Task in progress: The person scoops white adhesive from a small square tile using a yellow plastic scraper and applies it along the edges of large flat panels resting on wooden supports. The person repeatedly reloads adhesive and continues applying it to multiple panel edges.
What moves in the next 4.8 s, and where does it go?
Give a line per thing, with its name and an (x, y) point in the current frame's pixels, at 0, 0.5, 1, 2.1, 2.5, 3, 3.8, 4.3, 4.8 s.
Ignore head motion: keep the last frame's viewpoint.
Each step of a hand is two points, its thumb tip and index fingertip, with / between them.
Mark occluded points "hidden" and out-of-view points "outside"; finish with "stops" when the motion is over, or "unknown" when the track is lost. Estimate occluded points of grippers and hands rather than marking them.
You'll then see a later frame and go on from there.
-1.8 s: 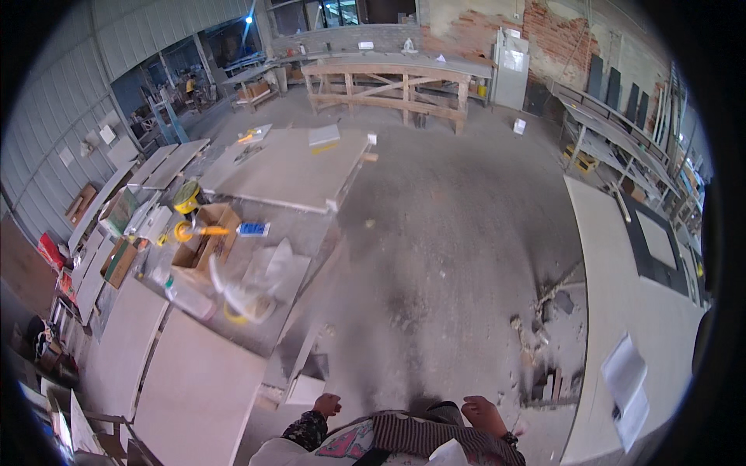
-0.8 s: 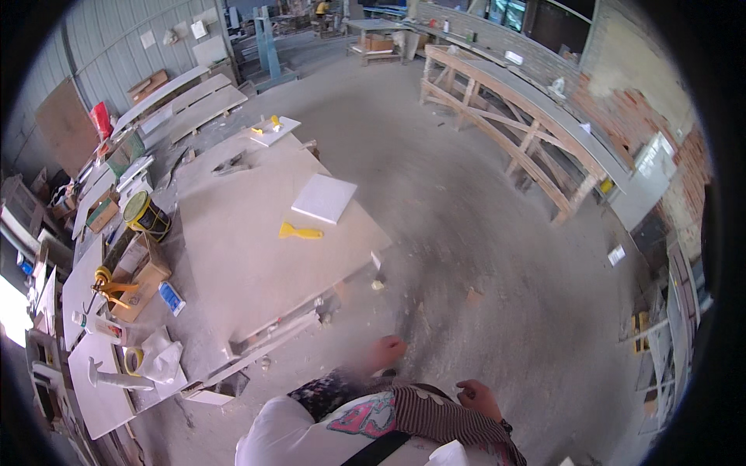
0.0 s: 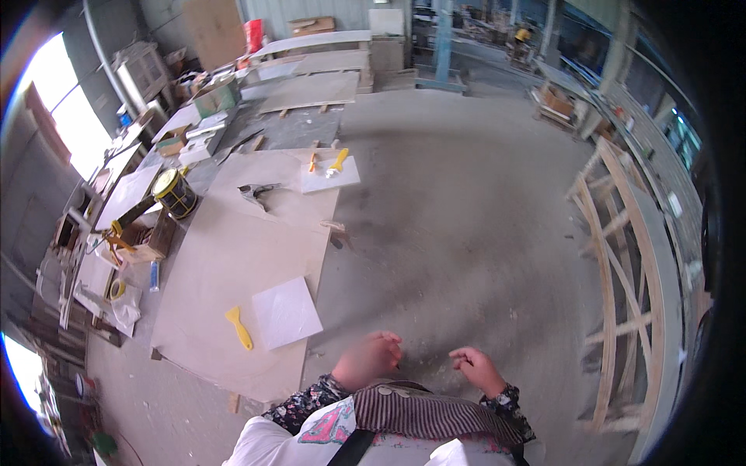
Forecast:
small square tile with white adhesive: (330, 174) (330, 174) (329, 174) (334, 113) (348, 95) (346, 95) (319, 100) stops
yellow plastic scraper: (339, 161) (339, 161) (339, 161) (351, 112) (364, 106) (377, 83) (363, 84) (360, 84) (363, 101)
orange utility knife: (312, 163) (312, 163) (311, 166) (355, 101) (371, 101) (383, 76) (368, 82) (367, 82) (369, 96)
left hand: (389, 342)/(398, 341) (375, 214)/(372, 212) (353, 199)/(350, 198) (353, 138)/(349, 141) (357, 119)/(357, 121) (353, 112)/(347, 115) (313, 104)/(312, 109) stops
right hand: (459, 362)/(452, 357) (432, 209)/(426, 209) (321, 161)/(313, 162) (362, 108)/(358, 116) (377, 107)/(364, 104) (387, 82)/(380, 84) (367, 85)/(363, 90) (364, 86)/(360, 90) (368, 98)/(367, 103)

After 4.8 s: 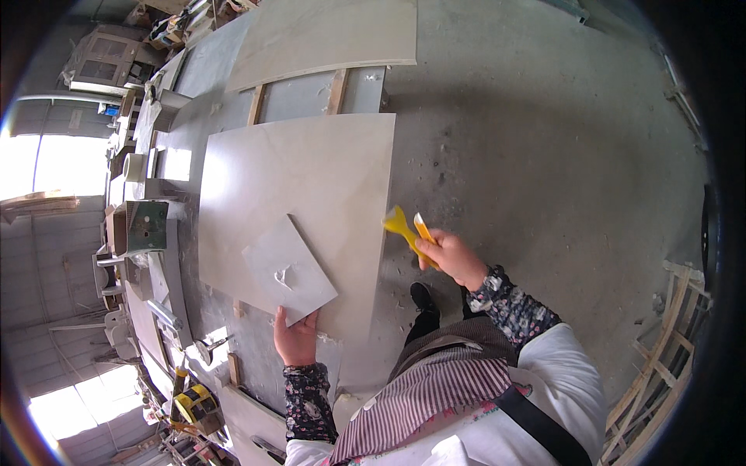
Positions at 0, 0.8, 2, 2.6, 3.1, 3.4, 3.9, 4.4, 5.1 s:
small square tile with white adhesive: (290, 271) (290, 271) (292, 267) (293, 265) (296, 258) stops
yellow plastic scraper: (407, 233) (416, 233) (397, 304) (394, 334) (317, 298) (319, 286) stops
orange utility knife: (424, 231) (434, 227) (411, 307) (407, 338) (327, 290) (378, 225) (412, 124) (402, 125) (398, 153)
left hand: (278, 312)/(285, 297) (278, 310)/(284, 295) (279, 306)/(284, 290) (280, 302)/(286, 287) (284, 294)/(295, 279) (287, 293)/(296, 277) (284, 298)/(294, 282) stops
right hand: (419, 240)/(415, 250) (426, 229)/(421, 238) (405, 311)/(403, 310) (403, 341)/(403, 339) (329, 306)/(326, 294) (386, 242)/(386, 226) (414, 134)/(416, 117) (403, 135)/(405, 126) (397, 165)/(402, 154)

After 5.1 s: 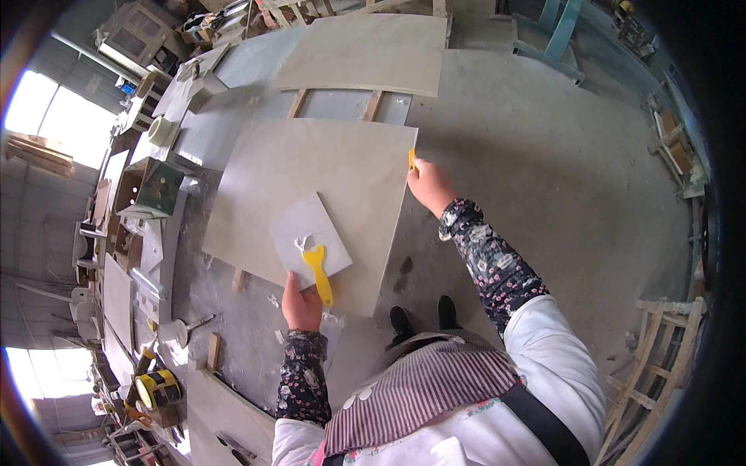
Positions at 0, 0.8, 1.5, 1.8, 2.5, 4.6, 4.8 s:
small square tile with white adhesive: (310, 241) (312, 237) (313, 238) (312, 238) (314, 238) (379, 82) (366, 72)
yellow plastic scraper: (319, 273) (323, 265) (324, 265) (323, 264) (323, 266) (473, 50) (468, 58)
orange utility knife: (413, 161) (387, 271) (374, 315) (375, 332) (375, 309) (493, 47) (482, 57)
left hand: (288, 274)/(298, 263) (293, 268)/(305, 256) (294, 267)/(306, 255) (294, 267)/(305, 256) (294, 268)/(307, 258) (384, 108)/(372, 98) (367, 88)/(358, 84)
right hand: (412, 169)/(415, 164) (385, 291)/(392, 270) (371, 342)/(381, 309) (377, 348)/(381, 322) (370, 338)/(381, 308) (489, 51)/(483, 60) (476, 59)/(473, 66)

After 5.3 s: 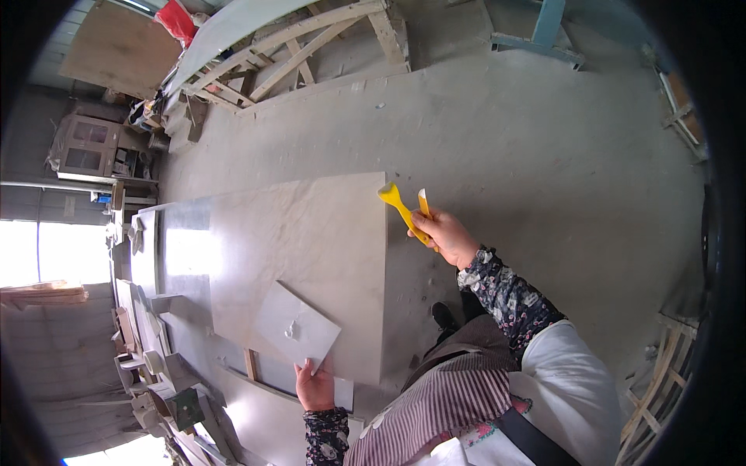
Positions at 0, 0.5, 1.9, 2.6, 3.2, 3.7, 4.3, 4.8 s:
small square tile with white adhesive: (298, 327) (297, 333) (302, 321) (303, 319) (305, 314) (303, 318) stops
yellow plastic scraper: (402, 210) (399, 203) (399, 318) (417, 372) (331, 340) (327, 345) (328, 348) (326, 352)
orange utility knife: (424, 205) (420, 198) (418, 315) (437, 363) (384, 311) (401, 176) (389, 180) (388, 187)
left hand: (308, 363)/(300, 351) (310, 366)/(300, 354) (312, 356)/(305, 342) (315, 354)/(308, 342) (303, 350)/(310, 335) (302, 353)/(309, 338) (301, 354)/(310, 341) (299, 357)/(308, 344)
right hand: (413, 214)/(409, 223) (410, 208)/(406, 216) (411, 327)/(412, 326) (426, 374)/(430, 369) (387, 322)/(390, 312) (409, 188)/(406, 170) (393, 196)/(396, 182) (393, 205)/(394, 186)

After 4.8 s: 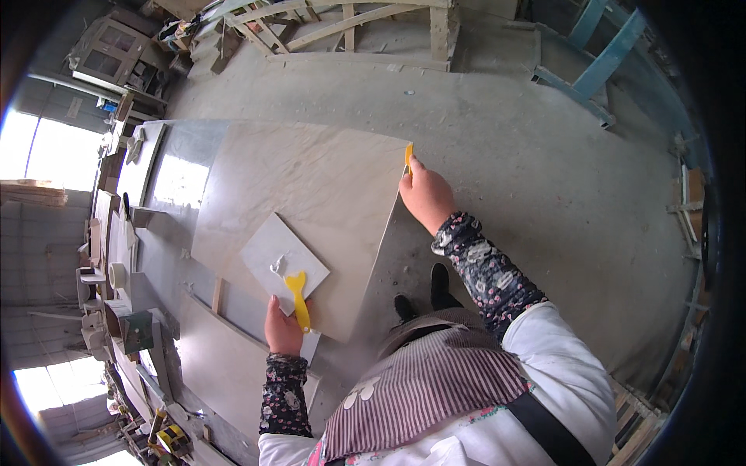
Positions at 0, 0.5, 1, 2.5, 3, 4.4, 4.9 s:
yellow plastic scraper: (300, 301) (302, 292) (308, 284) (306, 286) (308, 286) (306, 278) (304, 286)
orange utility knife: (408, 158) (388, 220) (371, 278) (414, 153) (398, 203) (368, 363) (463, 298)
left hand: (272, 298)/(283, 288) (274, 293)/(286, 285) (278, 283)/(284, 296) (277, 287)/(289, 281) (276, 287)/(290, 282) (278, 279)/(290, 272) (284, 289)/(283, 288)
right hand: (408, 175)/(413, 160) (389, 241)/(395, 221) (371, 300)/(377, 278) (412, 165)/(419, 150) (397, 219)/(404, 215) (378, 382)/(374, 363) (467, 313)/(462, 308)

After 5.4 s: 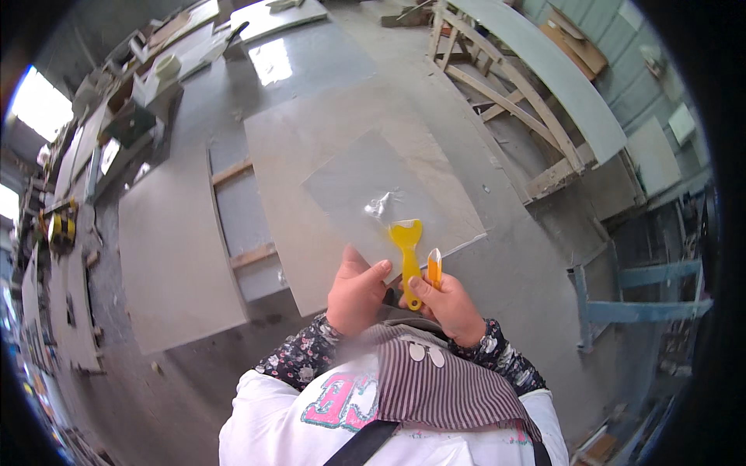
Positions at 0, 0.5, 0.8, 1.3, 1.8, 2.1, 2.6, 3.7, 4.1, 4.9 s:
small square tile with white adhesive: (379, 204) (321, 350) (351, 398) (345, 408) (317, 425) (302, 432) (299, 417) (326, 398) (327, 399) (296, 417)
yellow plastic scraper: (409, 259) (484, 265) (483, 244) (473, 240) (416, 259) (365, 281) (337, 407) (473, 229) (458, 230) (369, 259)
orange utility knife: (435, 270) (501, 269) (500, 245) (491, 240) (436, 258) (383, 280) (359, 399) (488, 228) hidden hidden
left hand: (382, 264)/(373, 238) (357, 390)/(330, 373) (380, 427)/(353, 414) (376, 439)/(348, 426) (347, 452)/(322, 439) (332, 458)/(310, 445) (329, 442)/(309, 429) (351, 428)/(331, 413) (350, 428)/(332, 415) (320, 442)/(305, 429)
right hand: (412, 278)/(402, 283) (492, 273)/(481, 274) (493, 250)/(480, 248) (484, 243)/(475, 250) (428, 266)/(419, 268) (375, 287)/(375, 297) (357, 408)/(334, 401) (489, 234)/(477, 223) (475, 230)/(460, 223) (385, 252)/(371, 248)

